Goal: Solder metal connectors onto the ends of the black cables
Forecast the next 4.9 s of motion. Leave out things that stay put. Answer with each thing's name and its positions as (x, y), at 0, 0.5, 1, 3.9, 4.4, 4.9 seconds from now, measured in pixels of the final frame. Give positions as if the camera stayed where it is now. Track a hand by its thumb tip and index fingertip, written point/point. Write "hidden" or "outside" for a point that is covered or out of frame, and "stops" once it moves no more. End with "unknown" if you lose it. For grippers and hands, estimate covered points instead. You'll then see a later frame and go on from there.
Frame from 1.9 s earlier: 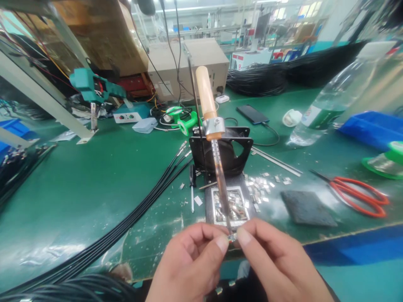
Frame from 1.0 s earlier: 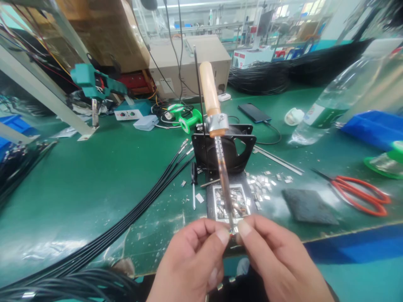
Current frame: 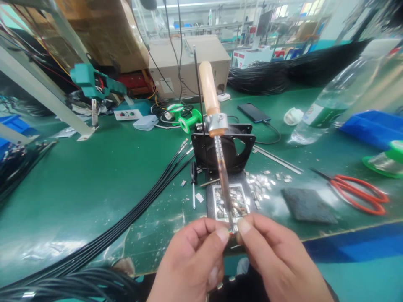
black cable with metal connector: (234, 228) (233, 230) (233, 232) (234, 274) (237, 273) (236, 265)
left hand: (235, 223)/(229, 244) (232, 226)/(225, 245) (234, 230)/(227, 243) (225, 268)/(234, 286) (226, 278)/(237, 290) (220, 276)/(229, 285)
right hand: (237, 217)/(240, 249) (232, 215)/(236, 237) (237, 219)/(239, 250) unknown

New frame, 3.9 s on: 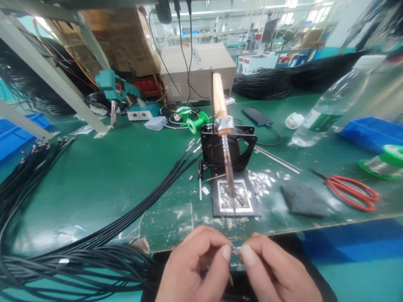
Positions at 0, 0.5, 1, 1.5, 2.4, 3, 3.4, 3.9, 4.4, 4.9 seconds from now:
black cable with metal connector: (236, 250) (238, 248) (238, 244) (237, 241) (236, 220) (237, 216) stops
left hand: (229, 244)/(235, 260) (229, 252)/(238, 260) (223, 252)/(231, 258) (229, 238)/(231, 243) (234, 216)/(233, 234) (235, 208)/(231, 225) (236, 210)/(232, 226) (234, 210)/(231, 227) (237, 212)/(231, 225) (237, 211)/(231, 226)

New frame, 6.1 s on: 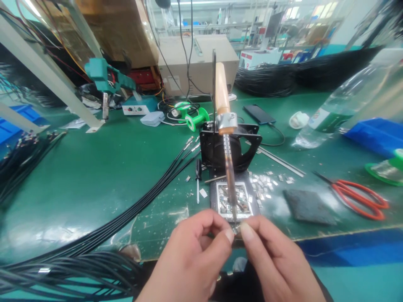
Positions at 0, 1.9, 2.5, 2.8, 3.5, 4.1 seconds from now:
black cable with metal connector: (236, 231) (228, 266) (233, 258) (235, 250) (236, 227) (237, 223)
dark gray square pad: (310, 206) (240, 245) (297, 207) stops
left hand: (236, 226)/(231, 242) (227, 270)/(223, 291) (235, 255)/(230, 275) (235, 248)/(233, 263) (235, 225)/(231, 240) (238, 223)/(232, 235)
right hand: (238, 228)/(235, 247) (257, 242)/(262, 259) (294, 234)/(284, 229) (236, 246)/(239, 268) (240, 218)/(241, 247) (241, 214)/(247, 244)

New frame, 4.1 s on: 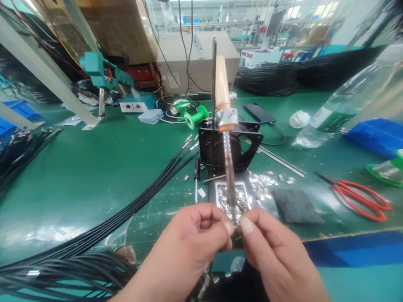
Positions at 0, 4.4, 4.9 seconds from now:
black cable with metal connector: (237, 225) (247, 294) outside
left hand: (237, 224)/(231, 237) outside outside
right hand: (241, 215)/(247, 247) outside outside

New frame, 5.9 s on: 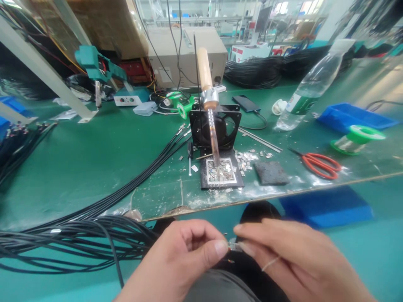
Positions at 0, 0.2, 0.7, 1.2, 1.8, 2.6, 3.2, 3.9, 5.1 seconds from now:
black cable with metal connector: (234, 247) (234, 253) (237, 267) (239, 263) (231, 239) (227, 241) (228, 240) (227, 233) (227, 229)
short piece of solder wire: (270, 263) (268, 277) (267, 288) (260, 285) (269, 244) (256, 248) (256, 243) (256, 235) (253, 226)
left hand: (230, 243)/(226, 259) (230, 243)/(224, 262) (234, 255)/(229, 273) (229, 248)/(231, 269) (224, 240)/(227, 251) (231, 241)/(218, 255) (231, 238)/(216, 252) (229, 231)/(216, 242) (231, 228)/(220, 237)
right hand: (248, 245)/(234, 242) (254, 257)/(236, 256) (258, 258)/(243, 271) (271, 251)/(257, 278) (235, 236)/(237, 240) (228, 238)/(232, 258) (228, 233)/(233, 254) (227, 228)/(234, 248) (224, 221)/(236, 242)

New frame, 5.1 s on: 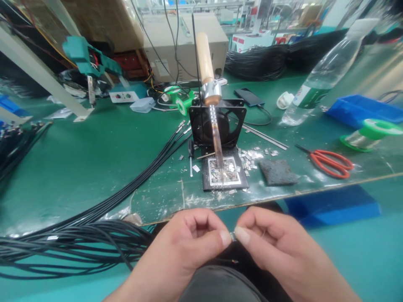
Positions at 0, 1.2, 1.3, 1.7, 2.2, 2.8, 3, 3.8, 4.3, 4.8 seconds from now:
black cable with metal connector: (233, 237) (226, 213) (225, 209) (225, 199) (224, 190) (223, 186) stops
left hand: (237, 236)/(225, 245) (227, 210)/(219, 221) (226, 207)/(218, 218) (225, 198)/(218, 208) (228, 183)/(222, 194) (223, 185)/(218, 194) (223, 184)/(217, 194) (225, 183)/(218, 194) stops
right hand: (230, 229)/(242, 250) (226, 206)/(232, 226) (226, 203)/(231, 223) (227, 192)/(231, 212) (228, 186)/(229, 203) (227, 178)/(229, 198) (226, 179)/(228, 199) (226, 178)/(230, 200) stops

